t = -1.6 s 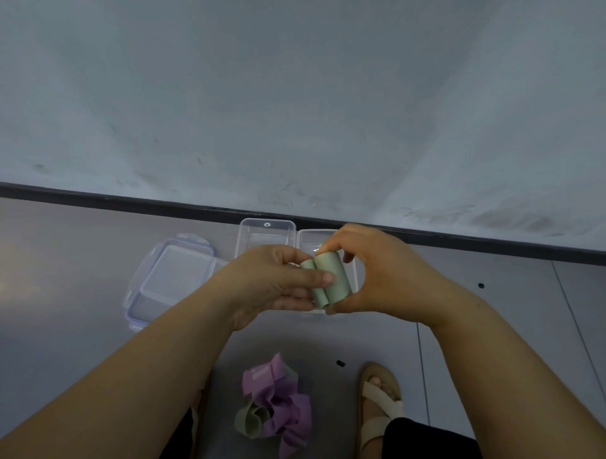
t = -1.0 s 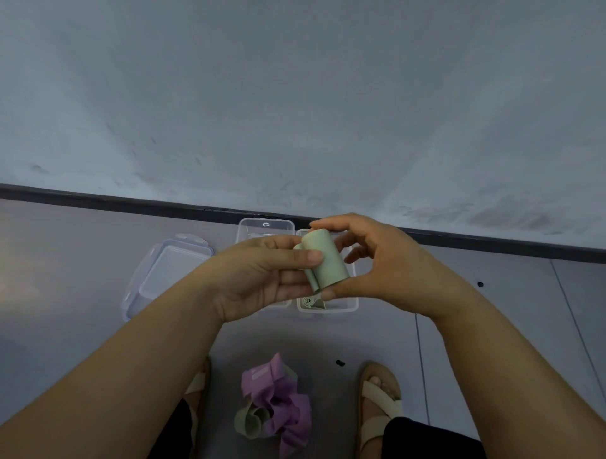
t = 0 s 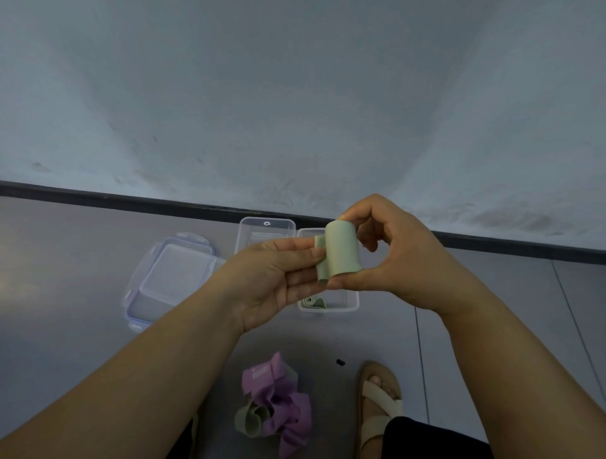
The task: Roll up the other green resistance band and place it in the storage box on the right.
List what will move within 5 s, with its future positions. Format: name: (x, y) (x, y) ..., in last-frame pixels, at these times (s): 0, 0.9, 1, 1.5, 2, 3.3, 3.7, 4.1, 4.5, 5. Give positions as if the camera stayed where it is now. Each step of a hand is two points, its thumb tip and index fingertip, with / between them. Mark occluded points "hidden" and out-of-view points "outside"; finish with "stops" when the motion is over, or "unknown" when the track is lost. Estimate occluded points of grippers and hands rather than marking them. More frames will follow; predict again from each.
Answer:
rolled green resistance band: (341, 249) (326, 261) (326, 265) (335, 270) (365, 301) (332, 299) stops
left hand: (322, 256)/(334, 250) (328, 265)/(328, 246) (334, 269)/(337, 247) (333, 275)/(337, 252) (346, 291)/(345, 277) (303, 315)/(303, 319) (304, 316)/(306, 317) (304, 314)/(306, 316) (304, 308)/(308, 312) (275, 348)/(274, 334)
right hand: (328, 285)/(338, 228) (313, 274)/(320, 241) (323, 257)/(327, 238) (330, 272)/(330, 252) (364, 302)/(368, 286) (337, 298)/(333, 297) (331, 303)/(329, 300) (336, 297)/(331, 293) (338, 298)/(330, 297) (312, 308)/(312, 307)

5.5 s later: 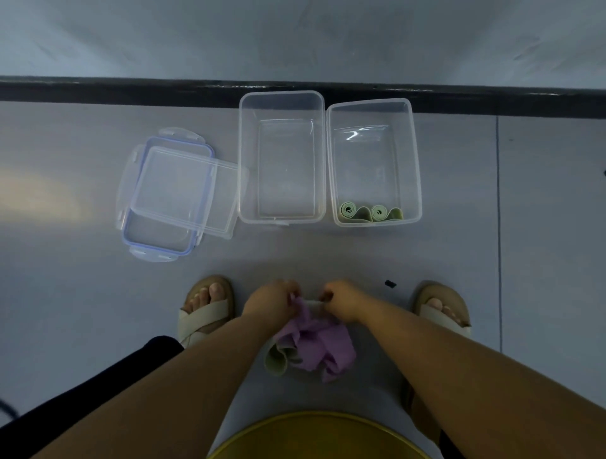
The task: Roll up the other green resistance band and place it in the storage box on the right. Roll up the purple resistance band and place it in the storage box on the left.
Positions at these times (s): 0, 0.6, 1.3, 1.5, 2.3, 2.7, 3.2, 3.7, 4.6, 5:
tangled bunch of purple and green resistance bands: (311, 341) (308, 287) outside (406, 425) (354, 244) (208, 292) (279, 243) (282, 196) (211, 182) (183, 162)
left hand: (295, 303)/(298, 290) (230, 273)/(246, 267) unknown
right hand: (316, 309)/(318, 310) (326, 235)/(321, 252) unknown

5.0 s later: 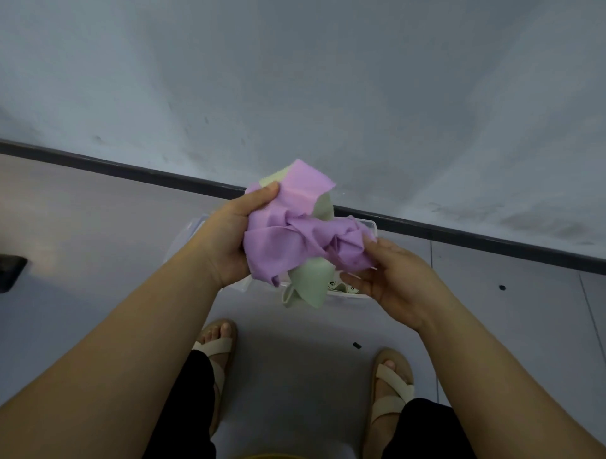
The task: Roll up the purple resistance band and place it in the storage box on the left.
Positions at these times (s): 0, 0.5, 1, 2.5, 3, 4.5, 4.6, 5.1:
tangled bunch of purple and green resistance bands: (302, 235) (334, 257) (319, 256) (328, 263) (334, 254) (341, 251) (342, 247) (331, 260)
left hand: (285, 189)/(303, 196) (358, 272)/(348, 218) (320, 222)/(325, 221) (313, 216)/(313, 242) (334, 239)/(335, 240) (346, 242)/(338, 245) (345, 235)/(339, 241) (305, 211)/(307, 227)
right hand: (358, 238)/(345, 241) (357, 231)/(349, 240) (354, 235)/(347, 246) (375, 230)/(364, 225) (384, 235)/(376, 229) (388, 233)/(378, 230) (394, 230)/(387, 226) (391, 244)/(389, 234)

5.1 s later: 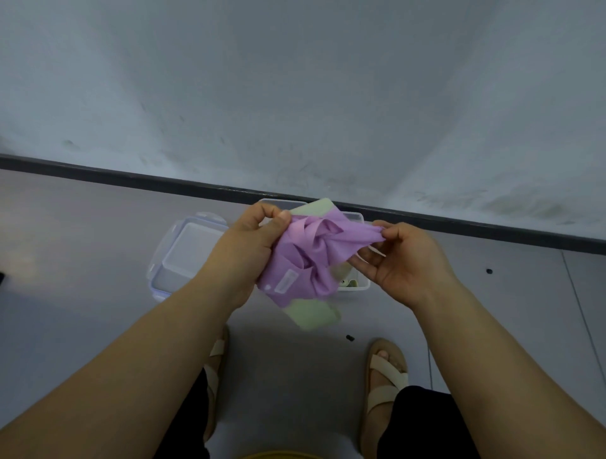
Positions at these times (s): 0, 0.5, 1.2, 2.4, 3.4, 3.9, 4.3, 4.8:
tangled bunch of purple and green resistance bands: (313, 256) (297, 260) (297, 268) (294, 275) (316, 253) (314, 289) (306, 266) (309, 275)
left hand: (284, 208)/(287, 224) (263, 194)/(261, 208) (262, 203)/(267, 221) (296, 223)/(297, 235) (276, 231)/(283, 234) (305, 261)/(306, 258) (285, 239)/(275, 236) (282, 232)/(278, 243)
right hand: (374, 236)/(370, 226) (332, 232)/(330, 218) (335, 234)/(337, 216) (325, 239)/(327, 243) (364, 236)/(367, 227) (330, 264)/(338, 267) (329, 245)/(330, 247) (332, 243)/(331, 239)

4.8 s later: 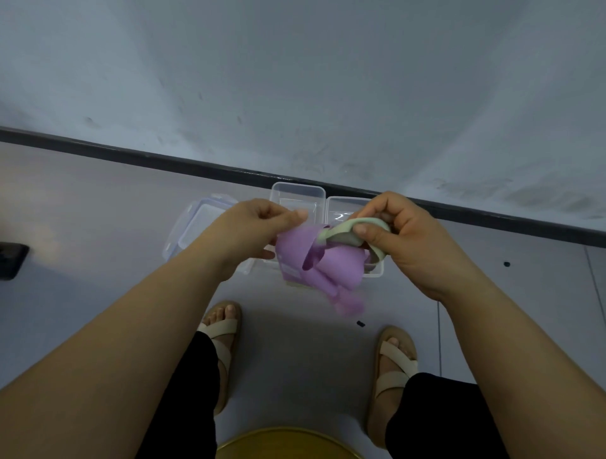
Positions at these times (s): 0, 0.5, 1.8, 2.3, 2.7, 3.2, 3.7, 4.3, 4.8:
tangled bunch of purple and green resistance bands: (329, 256) (324, 217) (318, 282) (321, 281) (325, 282) (329, 276) (321, 282) (322, 259) (341, 252)
left hand: (303, 212)/(298, 223) (246, 195)/(262, 197) (319, 229)/(311, 253) (285, 235)/(272, 247) (304, 235)/(289, 256) (275, 206)/(274, 227) (294, 204)/(302, 230) (283, 206)/(275, 231) (344, 263)/(328, 244)
right hand: (355, 224)/(355, 220) (407, 208)/(418, 205) (329, 250)/(322, 223) (352, 235)/(360, 253) (366, 230)/(378, 237) (355, 241)/(368, 249) (337, 224)/(323, 246) (351, 220)/(344, 232) (362, 194)/(349, 203)

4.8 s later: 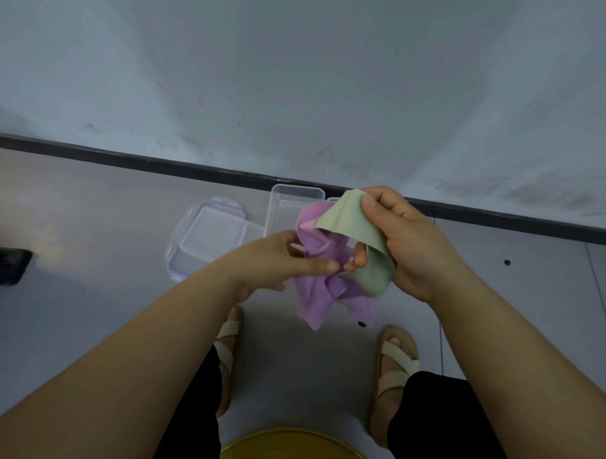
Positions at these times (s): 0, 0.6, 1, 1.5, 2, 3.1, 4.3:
tangled bunch of purple and green resistance bands: (339, 253) (325, 247) (318, 259) (335, 237) (307, 270) (297, 273) (334, 276)
left hand: (342, 263)/(327, 245) (295, 223)/(308, 225) (303, 223)/(315, 219) (281, 192)/(292, 203) (320, 268)/(309, 260) (317, 241)/(311, 251) (265, 245)/(275, 251)
right hand: (358, 195)/(345, 204) (368, 206)/(372, 202) (356, 210)/(354, 216) (368, 204)/(367, 220) (352, 226)/(350, 237) (347, 221)/(336, 234) (333, 239)/(333, 257)

